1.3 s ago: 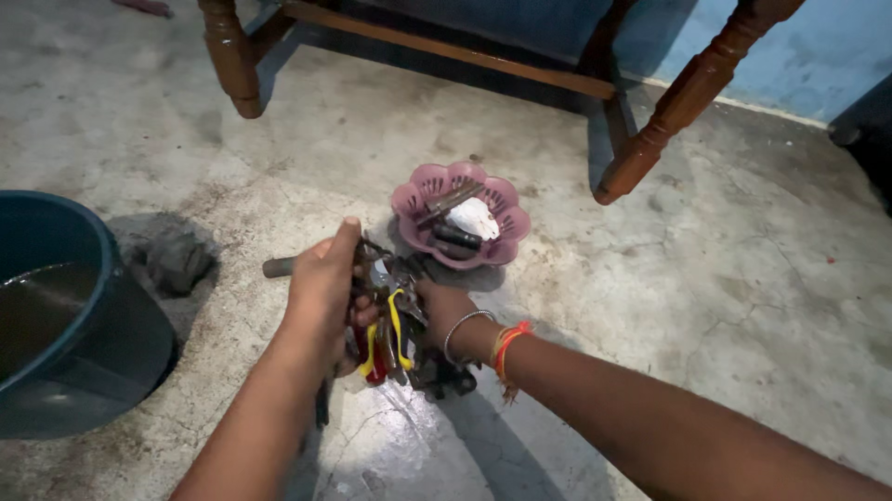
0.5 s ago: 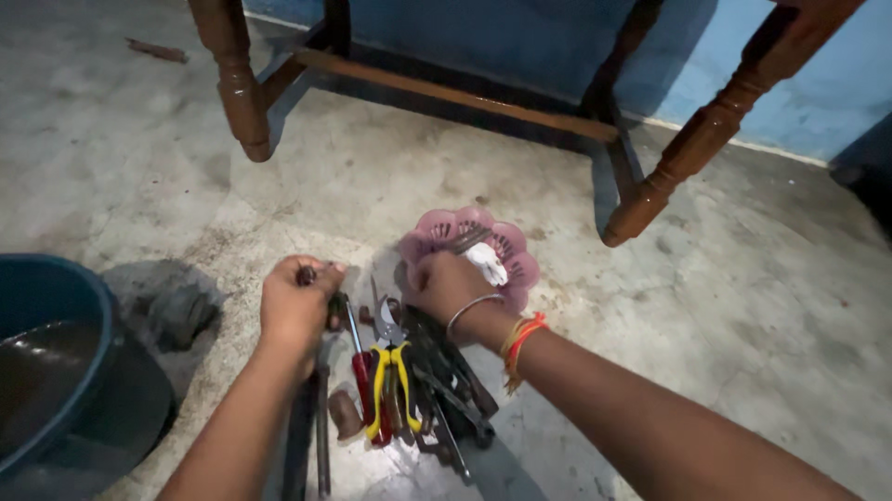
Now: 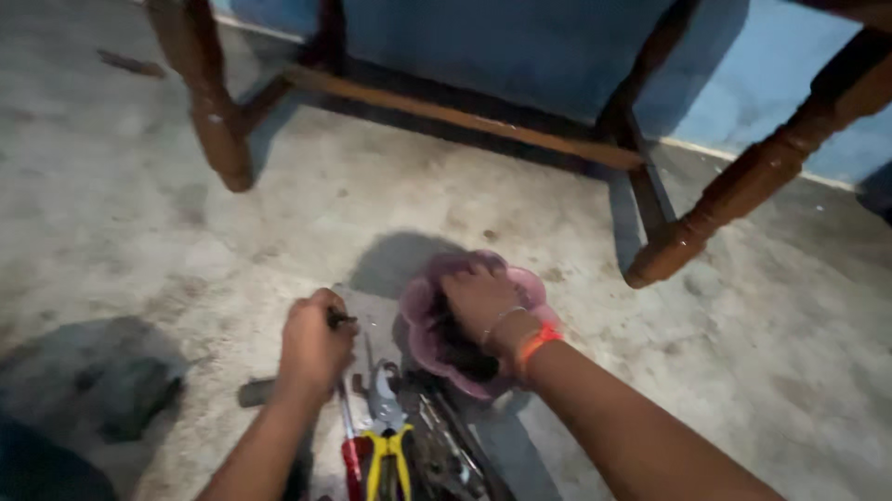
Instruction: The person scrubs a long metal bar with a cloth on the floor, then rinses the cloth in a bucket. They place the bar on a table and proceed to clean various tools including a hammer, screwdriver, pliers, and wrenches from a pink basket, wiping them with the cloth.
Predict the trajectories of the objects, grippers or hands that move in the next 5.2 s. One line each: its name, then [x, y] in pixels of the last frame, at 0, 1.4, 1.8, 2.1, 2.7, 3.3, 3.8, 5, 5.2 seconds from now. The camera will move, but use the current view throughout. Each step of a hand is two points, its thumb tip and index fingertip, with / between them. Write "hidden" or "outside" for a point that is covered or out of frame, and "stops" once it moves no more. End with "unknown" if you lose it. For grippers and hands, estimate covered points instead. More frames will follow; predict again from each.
crumpled white paper: [494, 304] [494, 304] [494, 304] [494, 304] [494, 304] [494, 304] [494, 304] [467, 326] [497, 318]
bunch of short metal sockets: [467, 359] [467, 359] [467, 359] [467, 359] [467, 359] [494, 348] [501, 351] [400, 338] [430, 344]
bunch of thin metal rods: [446, 299] [533, 371] [577, 471] [490, 442] [524, 449] [568, 458] stops
left hand: [353, 323]/[341, 314] [440, 342]/[444, 328] [465, 450]/[470, 412] [455, 464]/[466, 428] [465, 433]/[474, 401] [495, 365]/[472, 316] [496, 364]/[488, 312] [423, 354]/[416, 343] [447, 367]/[443, 339]
right hand: [456, 297]/[448, 286] [504, 378]/[502, 367] [508, 443]/[504, 413] [490, 429]/[494, 402] [482, 452]/[493, 397] [529, 305]/[526, 301] [527, 309]/[525, 302] [466, 316]/[458, 296] [498, 317]/[497, 286]

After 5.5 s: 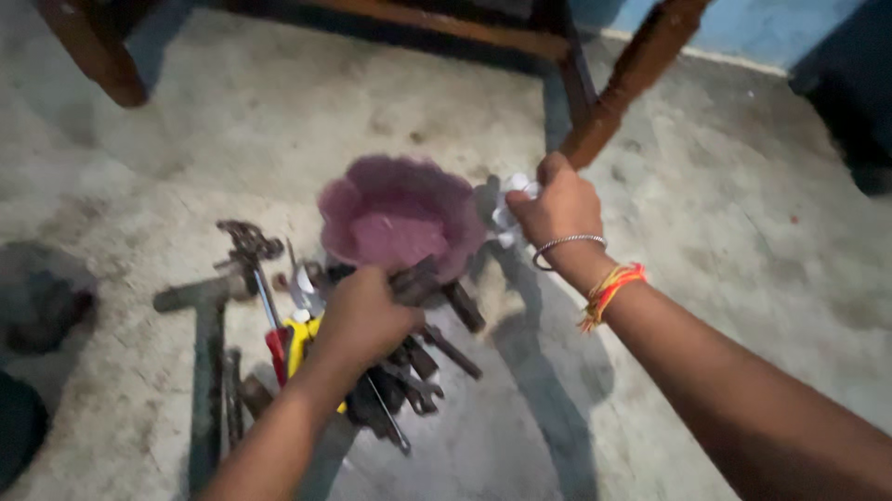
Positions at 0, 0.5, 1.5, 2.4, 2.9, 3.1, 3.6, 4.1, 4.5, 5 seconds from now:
crumpled white paper: [511, 209] [509, 315] [531, 311] [536, 317] [572, 374] stops
bunch of short metal sockets: [413, 283] [472, 362] [463, 383] [472, 378] [452, 374] stops
left hand: [412, 318]/[408, 276] [462, 390]/[459, 351] [439, 387]/[458, 356] [467, 395]/[468, 356] [421, 304]/[435, 248] [425, 322]/[445, 263] [447, 329]/[474, 265] [427, 303]/[449, 257] [435, 287]/[448, 237] [321, 196]/[395, 178]
right hand: [515, 202]/[539, 184] [495, 287]/[503, 291] [526, 291]/[523, 287] [539, 286]/[528, 274] [478, 315]/[459, 255] [496, 321]/[490, 269] [561, 322]/[538, 314] [522, 285]/[522, 269] [490, 270]/[490, 270] [501, 156]/[403, 217]

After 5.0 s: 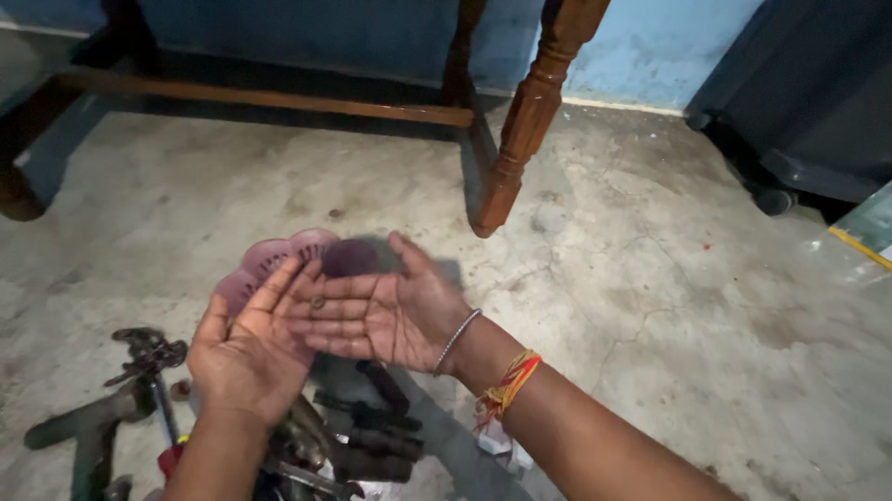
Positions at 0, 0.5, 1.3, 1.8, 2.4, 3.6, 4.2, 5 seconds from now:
left hand: [215, 288]/[302, 256] [246, 284]/[323, 266] [341, 324]/[346, 291] [67, 370]/[9, 293] outside outside outside outside
right hand: [396, 226]/[304, 298] [366, 300]/[347, 303] [419, 281]/[412, 269] [24, 372]/outside outside outside outside outside

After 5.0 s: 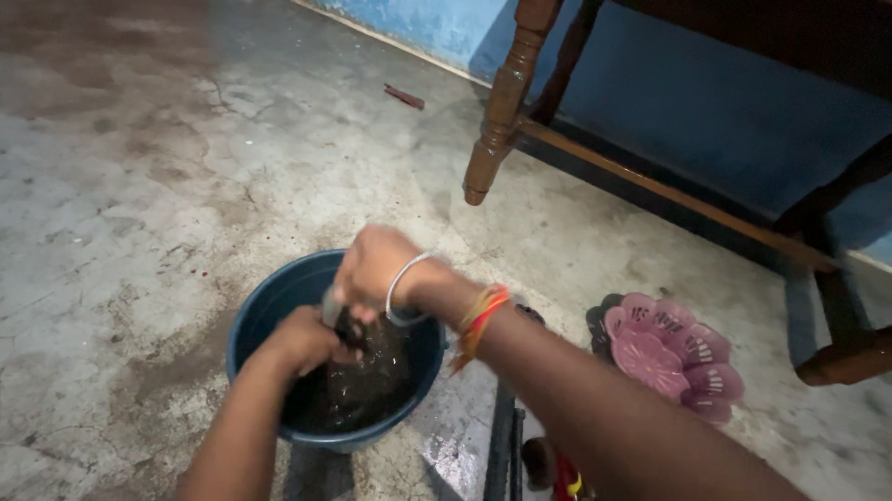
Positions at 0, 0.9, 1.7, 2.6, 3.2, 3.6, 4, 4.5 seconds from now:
grey cleaning cloth: [343, 317] [347, 298] [325, 325] [340, 312] [350, 310] [317, 301] [314, 321] [317, 309]
left hand: [355, 363]/[352, 340] [355, 314]/[348, 294] [317, 279]/[339, 292] [325, 285]/[352, 284] [293, 278]/[326, 315] [297, 289]/[339, 321] [286, 291]/[340, 321] [280, 296]/[332, 314]
right hand: [348, 297]/[345, 298] [371, 277]/[360, 260] [345, 316]/[343, 293] [329, 329]/[325, 301] [338, 326]/[331, 294] [304, 324]/[313, 310] [318, 350]/[307, 323] [300, 312]/[324, 320]

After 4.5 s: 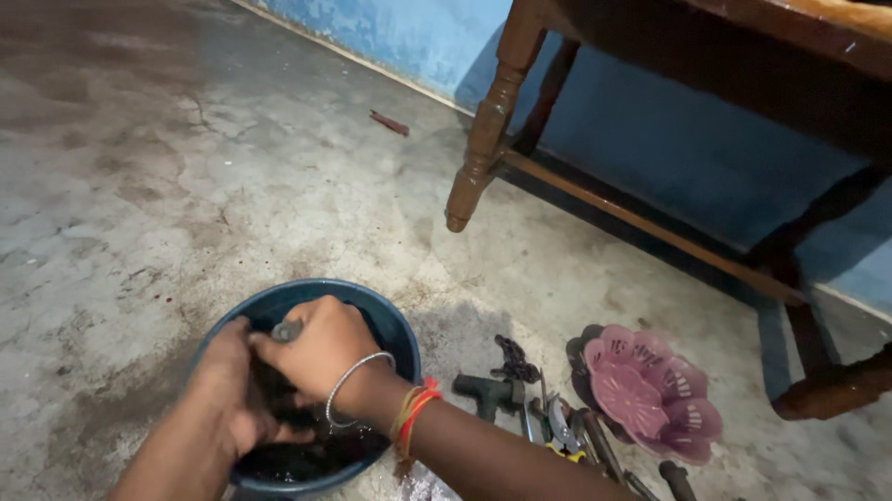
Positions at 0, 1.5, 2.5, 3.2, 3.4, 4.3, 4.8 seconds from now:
pink flower-shaped basket: [651, 394] [651, 394] [641, 387] [758, 353] [753, 348] [732, 312] [853, 314]
grey cleaning cloth: [283, 341] [446, 290] [693, 363] [750, 347] [757, 318] outside outside
left hand: [244, 326]/[299, 345] [415, 280]/[410, 279] [601, 364]/[582, 355] [684, 316]/[675, 299] [649, 313]/[648, 312] [608, 290]/[602, 255] [607, 260]/[623, 241]
right hand: [263, 346]/[288, 354] [476, 264]/[462, 242] [720, 335]/[708, 348] [742, 393]/[727, 364] [759, 369]/[773, 309] outside [756, 316]/[772, 206]

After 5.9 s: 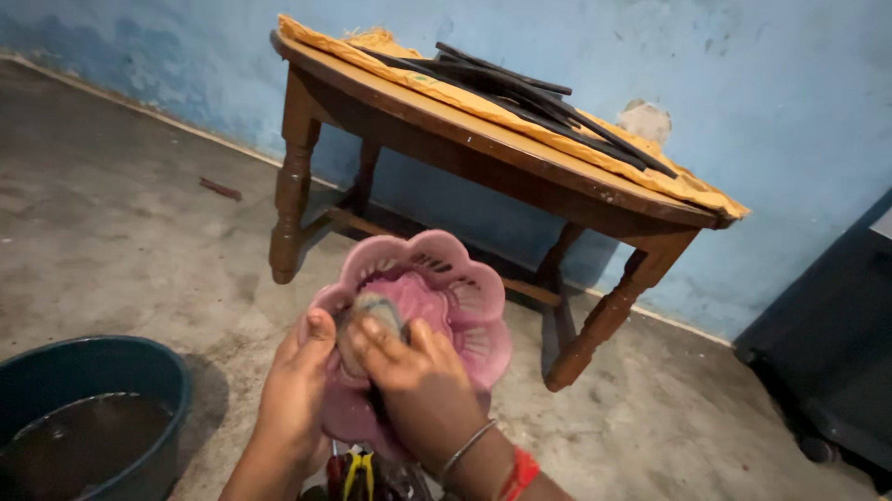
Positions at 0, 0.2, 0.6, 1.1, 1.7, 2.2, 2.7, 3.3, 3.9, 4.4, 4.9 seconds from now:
pink flower-shaped basket: [407, 341] [420, 347] [421, 373] [433, 395] [398, 469] [382, 460] [293, 369] [322, 418] [321, 417] [320, 440] [338, 386]
grey cleaning cloth: [371, 334] [424, 306] [410, 384] [421, 368] [429, 465] [361, 464] [258, 438] [339, 416] [345, 414] [307, 480] [313, 391]
left hand: [312, 313]/[349, 295] [327, 316]/[358, 295] [338, 357]/[370, 334] [360, 363]/[374, 359] [345, 438]/[358, 419] [310, 461]/[334, 419] [190, 377]/[222, 360] [224, 420]/[273, 387] [245, 407]/[294, 387] [229, 416]/[264, 401] [250, 386]/[297, 364]
right hand: [385, 378]/[365, 334] [414, 351]/[417, 294] [400, 380]/[401, 380] [381, 420]/[373, 382] outside/[399, 500] [377, 418]/[362, 425] [258, 488]/[247, 477] [267, 407]/[273, 419] [342, 410]/[341, 417] outside/[284, 483] [295, 415]/[277, 406]

